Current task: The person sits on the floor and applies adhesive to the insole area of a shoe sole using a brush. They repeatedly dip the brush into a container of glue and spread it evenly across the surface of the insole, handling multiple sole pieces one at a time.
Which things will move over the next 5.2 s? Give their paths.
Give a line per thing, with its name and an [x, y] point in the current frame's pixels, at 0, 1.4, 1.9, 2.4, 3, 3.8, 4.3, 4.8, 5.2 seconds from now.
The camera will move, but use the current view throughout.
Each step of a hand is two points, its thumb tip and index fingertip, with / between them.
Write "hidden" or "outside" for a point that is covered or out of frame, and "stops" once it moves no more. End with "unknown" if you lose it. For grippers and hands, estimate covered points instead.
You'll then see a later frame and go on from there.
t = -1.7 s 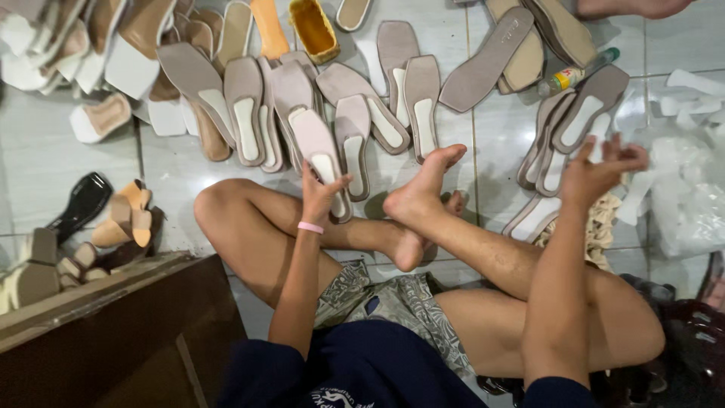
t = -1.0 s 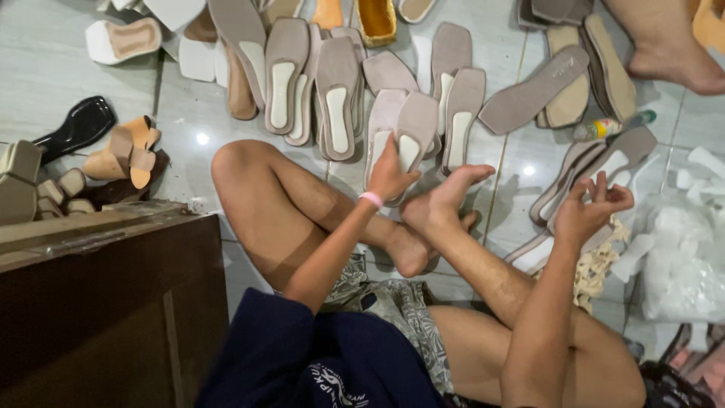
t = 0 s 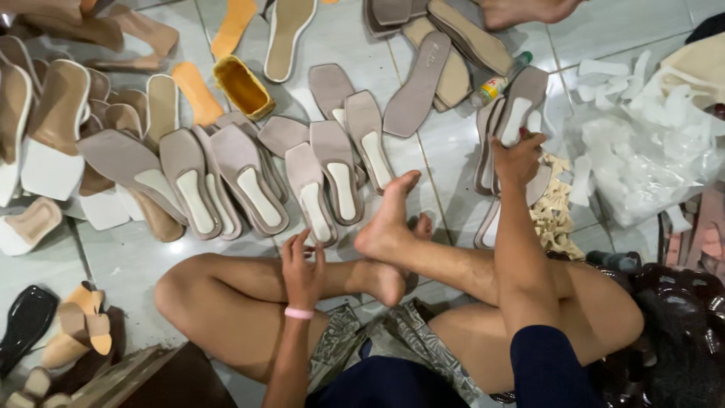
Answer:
taupe sole with white insert: [521, 107] [294, 155] [182, 150] [185, 151] [182, 151] [184, 151] [188, 152] [197, 144] [190, 144]
glue brush with red-tipped handle: hidden [365, 205] [326, 88] [262, 70] [261, 56] [264, 33] [279, 14] [283, 120] [244, 162]
left hand: [318, 245]/[308, 230] [299, 174]/[296, 157] [190, 155]/[193, 142] [163, 168]/[208, 146] [162, 169]/[210, 146] [165, 167]/[215, 145] [166, 168]/[216, 144] [175, 171]/[216, 140] [173, 172]/[201, 137]
right hand: [488, 132]/[534, 127] [341, 217]/[360, 205] [320, 96]/[321, 89] [258, 76]/[259, 70] [255, 64]/[257, 59] [257, 43]/[259, 36] [265, 12]/[278, 15] [273, 115]/[280, 116] [231, 162]/[238, 156]

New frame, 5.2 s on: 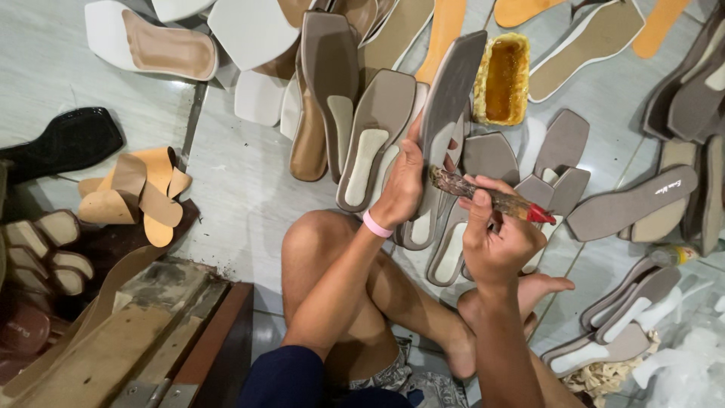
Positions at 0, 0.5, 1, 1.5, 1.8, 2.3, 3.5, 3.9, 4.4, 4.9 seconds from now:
taupe sole with white insert: [445, 125] [453, 119] [459, 132] [461, 136] [467, 144] [471, 161] [445, 144] [441, 138] [434, 136] [426, 129]
glue brush with red-tipped handle: [493, 197] [490, 200] [517, 181] [504, 193] [530, 170] [527, 179] [494, 217] [512, 209] [472, 199] [453, 245]
left hand: [406, 141]/[433, 103] [418, 151]/[440, 106] [420, 151]/[448, 118] [423, 159]/[450, 118] [431, 155]/[463, 124] [422, 144]/[468, 132] [398, 135]/[439, 120] [406, 134]/[450, 131] [404, 134]/[439, 120] [393, 132]/[430, 119]
right hand: [482, 188]/[483, 178] [476, 190]/[479, 181] [506, 175]/[504, 166] [491, 183]/[491, 175] [517, 165]/[517, 157] [513, 178]/[515, 164] [483, 210]/[480, 200] [503, 202]/[498, 188] [460, 191]/[463, 182] [441, 237]/[446, 230]

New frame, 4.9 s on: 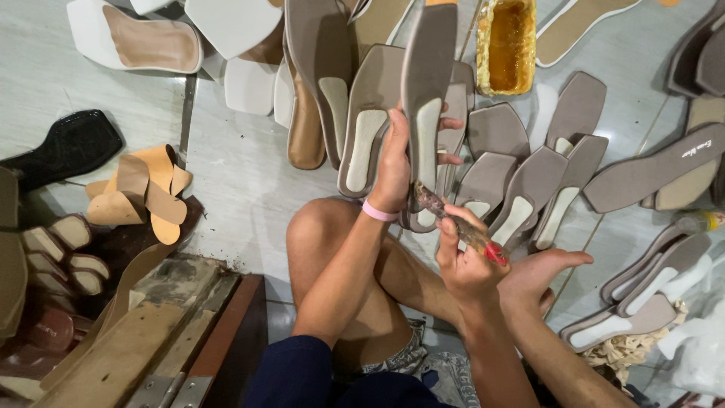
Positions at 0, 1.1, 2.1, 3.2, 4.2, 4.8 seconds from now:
taupe sole with white insert: [426, 104] [409, 99] [449, 111] [424, 96] stops
glue brush with red-tipped handle: [460, 224] [486, 211] [513, 142] [587, 92] [589, 56] [510, 162]
left hand: [390, 110]/[431, 93] [365, 119]/[430, 91] [400, 108]/[461, 109] [379, 97]/[441, 93] stops
right hand: [447, 218]/[452, 209] [486, 204]/[476, 197] [499, 138]/[505, 125] [576, 93]/[575, 80] [584, 53]/[585, 50] [499, 160]/[495, 147]

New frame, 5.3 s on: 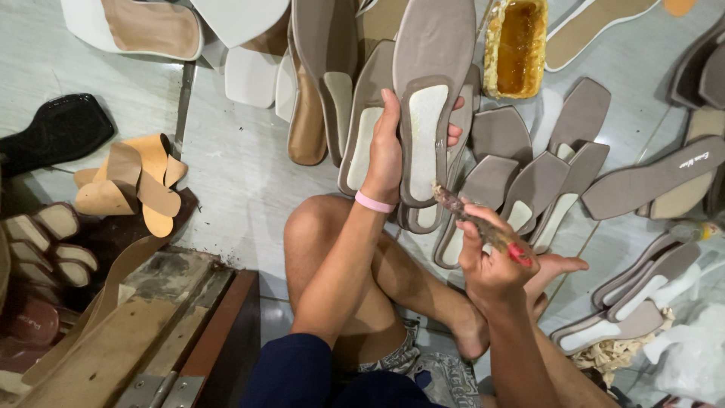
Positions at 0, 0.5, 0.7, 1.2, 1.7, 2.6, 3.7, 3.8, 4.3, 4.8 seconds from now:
taupe sole with white insert: [429, 94] [430, 94] [433, 95] [434, 96] [450, 107] [455, 112] [471, 123] [469, 122] [460, 120] [469, 121]
glue brush with red-tipped handle: [483, 226] [456, 239] [450, 247] [484, 237] [504, 210] [469, 224] [512, 151] [527, 132] [456, 257] [515, 171]
left hand: [382, 90]/[444, 91] [384, 90]/[444, 92] [387, 92]/[447, 95] [390, 95]/[453, 96] [404, 96]/[465, 106] [415, 104]/[458, 115] [429, 111]/[473, 130] [428, 111]/[471, 130] [416, 105]/[467, 121] [427, 109]/[470, 128]
right hand: [466, 218]/[474, 206] [437, 237]/[452, 219] [434, 245]/[445, 225] [476, 237]/[472, 230] [483, 207]/[491, 188] [467, 216]/[464, 199] [494, 148]/[491, 145] [512, 130]/[507, 126] [445, 245]/[449, 236] [499, 168]/[498, 164]

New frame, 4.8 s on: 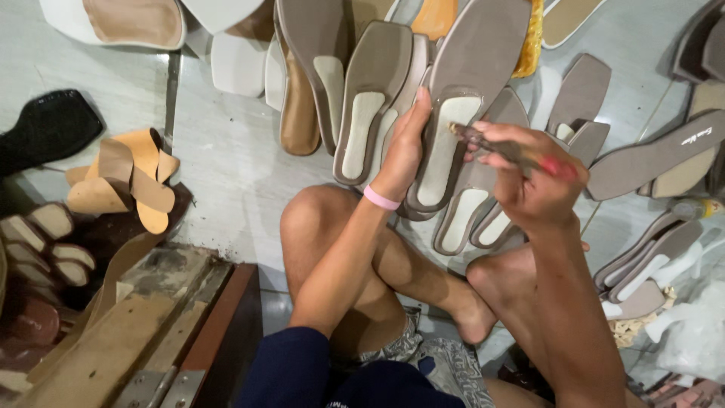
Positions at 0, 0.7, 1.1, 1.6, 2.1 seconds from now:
taupe sole with white insert: [464, 102] [467, 100] [467, 112] [465, 116] [464, 123]
glue brush with red-tipped handle: [512, 151] [476, 195] [553, 137] [545, 151] [516, 268]
left hand: [420, 91]/[465, 109] [422, 89]/[469, 103] [428, 95]/[474, 118] stops
right hand: [495, 149]/[494, 144] [474, 191]/[466, 183] [543, 132]/[535, 122] [523, 155]/[528, 131] [499, 272]/[498, 248]

